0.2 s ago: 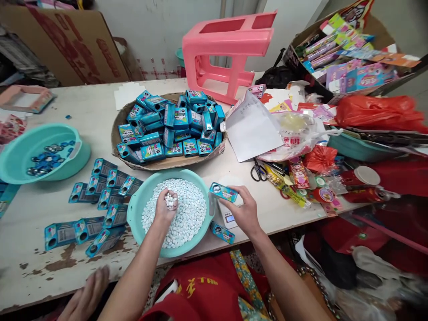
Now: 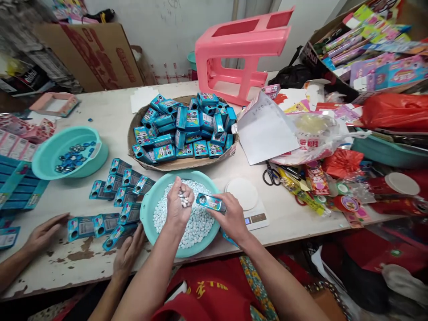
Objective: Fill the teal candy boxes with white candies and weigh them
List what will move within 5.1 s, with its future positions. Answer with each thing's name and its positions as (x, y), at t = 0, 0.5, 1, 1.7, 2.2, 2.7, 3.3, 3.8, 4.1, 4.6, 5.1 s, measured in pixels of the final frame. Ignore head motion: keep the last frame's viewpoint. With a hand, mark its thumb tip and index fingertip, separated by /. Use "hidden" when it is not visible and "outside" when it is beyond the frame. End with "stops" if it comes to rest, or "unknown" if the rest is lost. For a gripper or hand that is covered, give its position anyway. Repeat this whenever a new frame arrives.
teal candy box: (210, 202) (220, 203) (247, 192) (247, 192) (198, 173) (118, 200) (120, 202) (120, 202) (120, 202) (120, 202) hidden
teal candy box: (227, 237) (227, 237) (227, 237) (227, 237) (233, 237) (250, 195) (248, 193) (249, 191) (213, 200) (202, 201) (248, 190)
left hand: (181, 179)/(182, 191) (189, 183)/(188, 189) (197, 184)/(194, 181) (236, 184)/(232, 175) (203, 180)/(197, 165) (126, 197)/(115, 193) (210, 205)/(207, 206) (187, 185)/(187, 193) (185, 174)/(188, 186) (179, 173)/(183, 188) (187, 143)/(180, 137)
right hand: (208, 209)/(211, 198) (220, 208)/(224, 196) (258, 200)/(270, 189) (289, 235)/(289, 230) (234, 245)/(238, 231) (250, 198)/(256, 192) (280, 213)/(282, 208) (249, 194)/(253, 187) (211, 207)/(213, 195) (201, 207)/(202, 195) (248, 190)/(251, 185)

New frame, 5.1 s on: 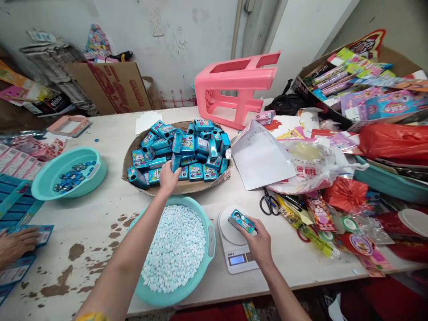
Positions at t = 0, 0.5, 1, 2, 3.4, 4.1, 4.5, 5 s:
teal candy box: (175, 163) (173, 179) (188, 287) (181, 251) (182, 255) (194, 247) (189, 245) (179, 246)
left hand: (180, 169)/(174, 163) (168, 175)/(169, 172) (177, 226)/(177, 222) (162, 227)/(163, 229) (162, 226)/(168, 230) (183, 232)/(181, 226) (173, 229)/(173, 232) (158, 221)/(159, 229)
right hand: (240, 225)/(244, 218) (245, 238)/(253, 223) (188, 298)/(193, 275) (176, 256)/(179, 244) (178, 261)/(181, 247) (189, 256)/(195, 240) (186, 252)/(190, 239) (173, 254)/(177, 242)

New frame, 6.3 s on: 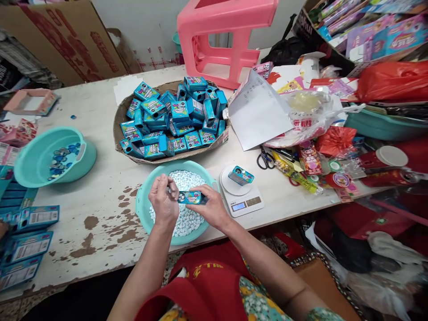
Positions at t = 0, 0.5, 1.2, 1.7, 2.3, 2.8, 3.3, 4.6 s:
teal candy box: (241, 176) (241, 176) (241, 176) (245, 177) (229, 167) (114, 195) stops
teal candy box: (191, 197) (220, 210) (275, 213) (275, 209) (268, 193) (242, 177) stops
teal candy box: hidden hidden hidden hidden hidden hidden (159, 139) (234, 214)
left hand: (168, 176)/(173, 181) (184, 185)/(179, 191) (242, 170)/(247, 170) (250, 169)/(247, 169) (229, 169)/(227, 171) (108, 199)/(108, 205) (168, 139)/(161, 140) (198, 203)/(196, 202)
right hand: (186, 205)/(188, 191) (218, 220)/(221, 204) (274, 216)/(276, 209) (276, 212)/(277, 206) (267, 194)/(271, 188) (247, 181)/(265, 169) (243, 193)/(247, 183) (240, 203)/(239, 198)

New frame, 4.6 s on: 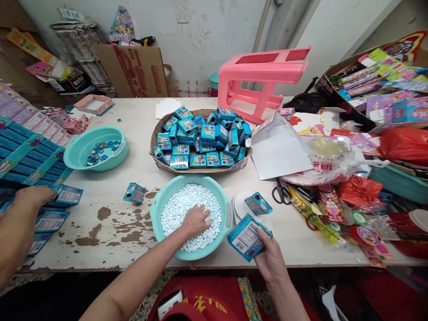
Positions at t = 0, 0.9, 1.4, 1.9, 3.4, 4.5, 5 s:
teal candy box: (249, 237) (205, 213) (207, 212) (206, 210) (204, 211) (205, 209) (229, 230)
left hand: (211, 219)/(208, 217) (190, 184)/(192, 192) (197, 185)/(198, 193) (200, 185)/(202, 191) (192, 183)/(193, 190) (202, 184)/(200, 192) (207, 202)/(203, 202)
right hand: (257, 226)/(255, 222) (202, 216)/(201, 207) (204, 216)/(205, 207) (203, 214)/(203, 204) (199, 215)/(202, 205) (198, 213)/(202, 203) (221, 240)/(228, 224)

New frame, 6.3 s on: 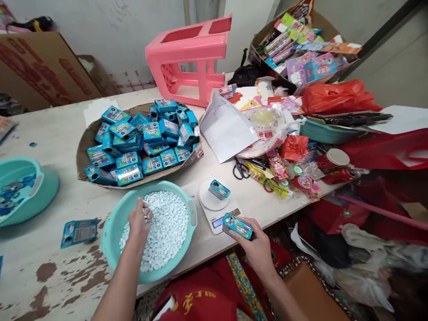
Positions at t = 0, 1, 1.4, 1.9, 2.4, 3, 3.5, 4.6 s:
teal candy box: (237, 226) (259, 219) (259, 220) (261, 225) (260, 225) (262, 223) (263, 221) (260, 226)
left hand: (144, 197)/(147, 207) (214, 161)/(215, 172) (191, 164)/(194, 174) (174, 193)/(176, 196) (224, 187)/(220, 187) (227, 190)/(226, 190) (181, 178)/(183, 181) (222, 188)/(220, 182)
right hand: (233, 231)/(237, 222) (256, 220)/(259, 213) (257, 221)/(260, 214) (258, 226)/(262, 219) (258, 227)/(261, 220) (260, 223)/(264, 217) (260, 223)/(265, 216) (258, 227)/(261, 220)

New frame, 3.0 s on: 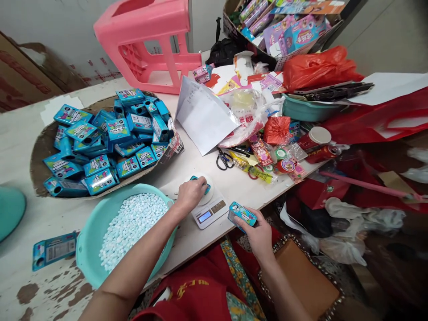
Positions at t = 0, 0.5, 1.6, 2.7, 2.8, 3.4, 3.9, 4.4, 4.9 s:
teal candy box: (203, 185) (203, 185) (203, 185) (197, 184) (180, 183) (64, 235) (54, 242) stops
teal candy box: (242, 215) (243, 213) (240, 218) (231, 213) (223, 208) (198, 193) (198, 193) (199, 193) (141, 232)
left hand: (205, 186)/(205, 186) (153, 180)/(154, 183) (198, 185)/(197, 179) (189, 189)/(188, 190) (172, 191)/(169, 192) (63, 237)/(60, 246) (132, 219)/(133, 221) (138, 227)/(138, 233) (79, 227)/(93, 241)
right hand: (238, 217)/(243, 209) (238, 216)/(244, 207) (236, 221)/(241, 212) (224, 216)/(231, 206) (217, 210)/(224, 200) (220, 198)/(222, 189) (222, 202)/(220, 198) (192, 199)/(200, 189) (135, 243)/(134, 229)

